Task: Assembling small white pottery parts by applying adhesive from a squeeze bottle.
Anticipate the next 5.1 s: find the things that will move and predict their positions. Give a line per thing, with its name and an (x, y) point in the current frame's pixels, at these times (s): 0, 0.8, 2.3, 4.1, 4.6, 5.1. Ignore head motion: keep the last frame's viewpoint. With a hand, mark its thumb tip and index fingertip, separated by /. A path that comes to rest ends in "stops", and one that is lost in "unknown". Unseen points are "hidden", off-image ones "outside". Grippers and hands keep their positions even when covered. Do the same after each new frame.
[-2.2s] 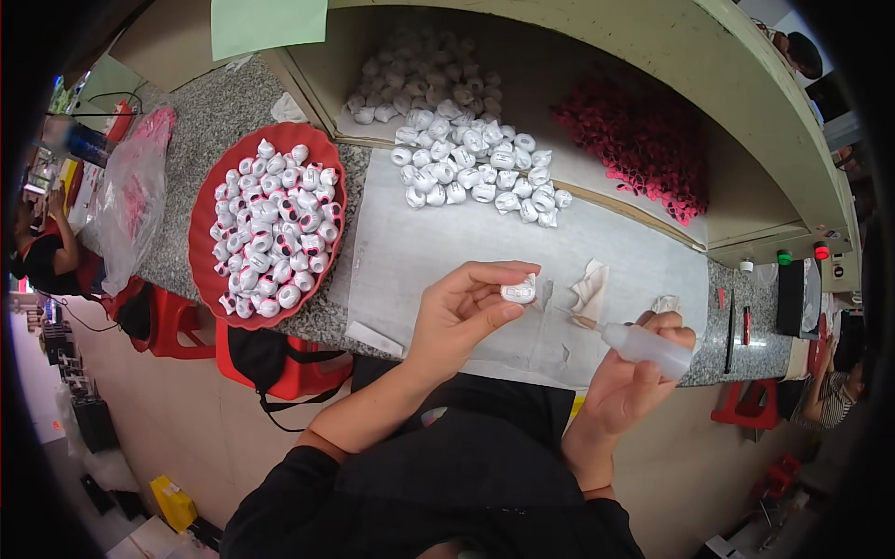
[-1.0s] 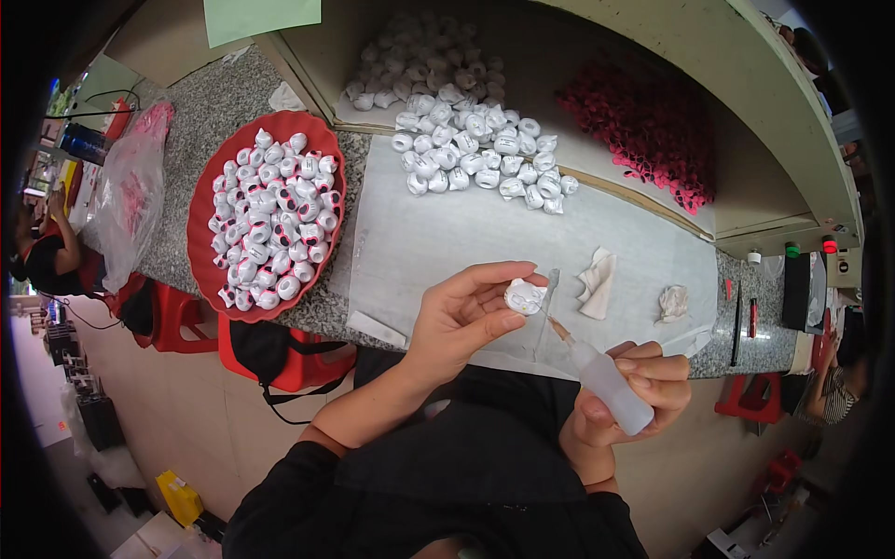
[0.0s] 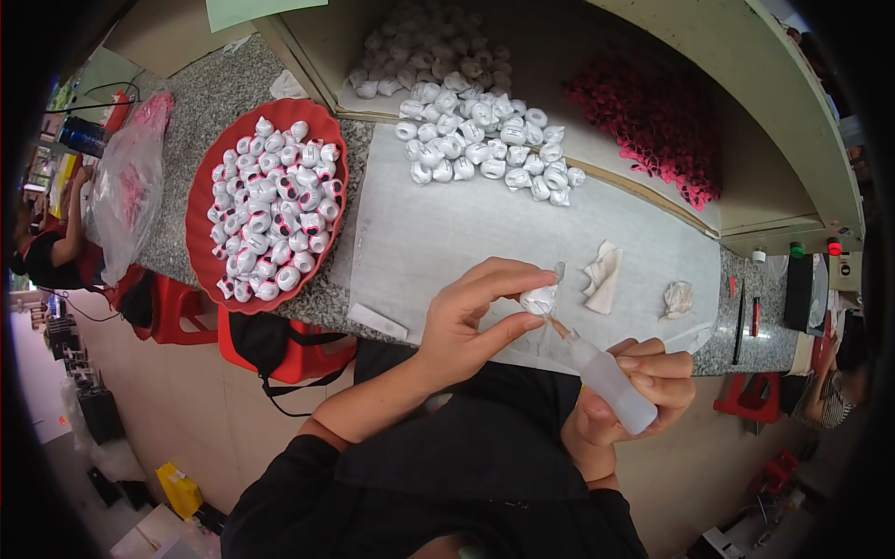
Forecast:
translucent glue squeeze bottle: (611, 386) (643, 173) (598, 314) (614, 313) (652, 362) (611, 393)
small white pottery part: (538, 298) (467, 232) (528, 296) hidden hidden hidden
small white pottery part: hidden hidden hidden (444, 166) (524, 276) (523, 284)
left hand: (533, 326)/(545, 282) (471, 262)/(461, 209) (521, 320)/(530, 284) (437, 171)/(449, 152) (519, 303)/(523, 247) unknown
right hand: (580, 418)/(634, 383) (624, 176)/(635, 157) (543, 312)/(559, 298) (611, 322)/(617, 272) (637, 392)/(677, 345) (556, 420)/(643, 392)

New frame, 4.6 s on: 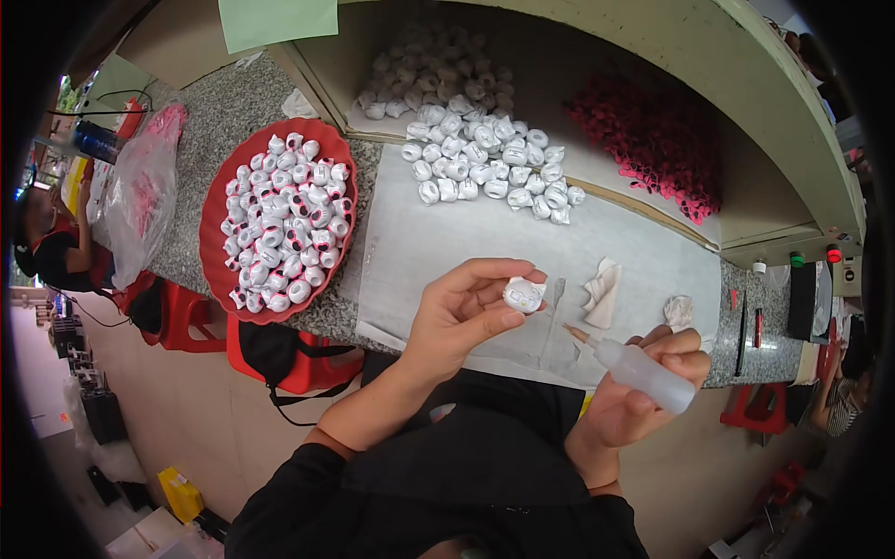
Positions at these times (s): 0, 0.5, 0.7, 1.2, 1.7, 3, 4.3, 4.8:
translucent glue squeeze bottle: (643, 375) (602, 403) (603, 403) (605, 401) (607, 398) (654, 299) (586, 283) (602, 323)
small white pottery part: (523, 293) (522, 300) (522, 303) (522, 302) (522, 302) (460, 254) (517, 276) (526, 296)
tiny pink sunglasses piece: hidden hidden hidden hidden hidden (622, 298) hidden (537, 322)
right hand: (628, 402)/(669, 357) (550, 429)/(634, 403) (550, 427)/(630, 404) unknown

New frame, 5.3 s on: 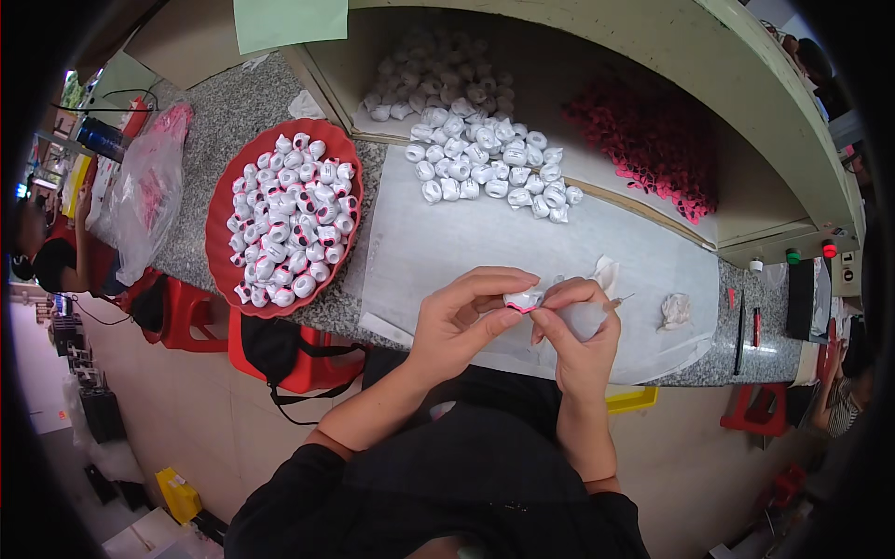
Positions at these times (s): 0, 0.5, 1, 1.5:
translucent glue squeeze bottle: (586, 319) (571, 309) (589, 297) (587, 295)
small white pottery part: (523, 299) (526, 301) (549, 290) (550, 288)
left hand: (515, 319)/(523, 284) (514, 319)/(521, 299) (532, 306)/(548, 285) (534, 305)/(549, 284)
right hand: (537, 317)/(549, 301) (517, 326)/(533, 296) (554, 307)/(561, 275) (552, 306)/(562, 276)

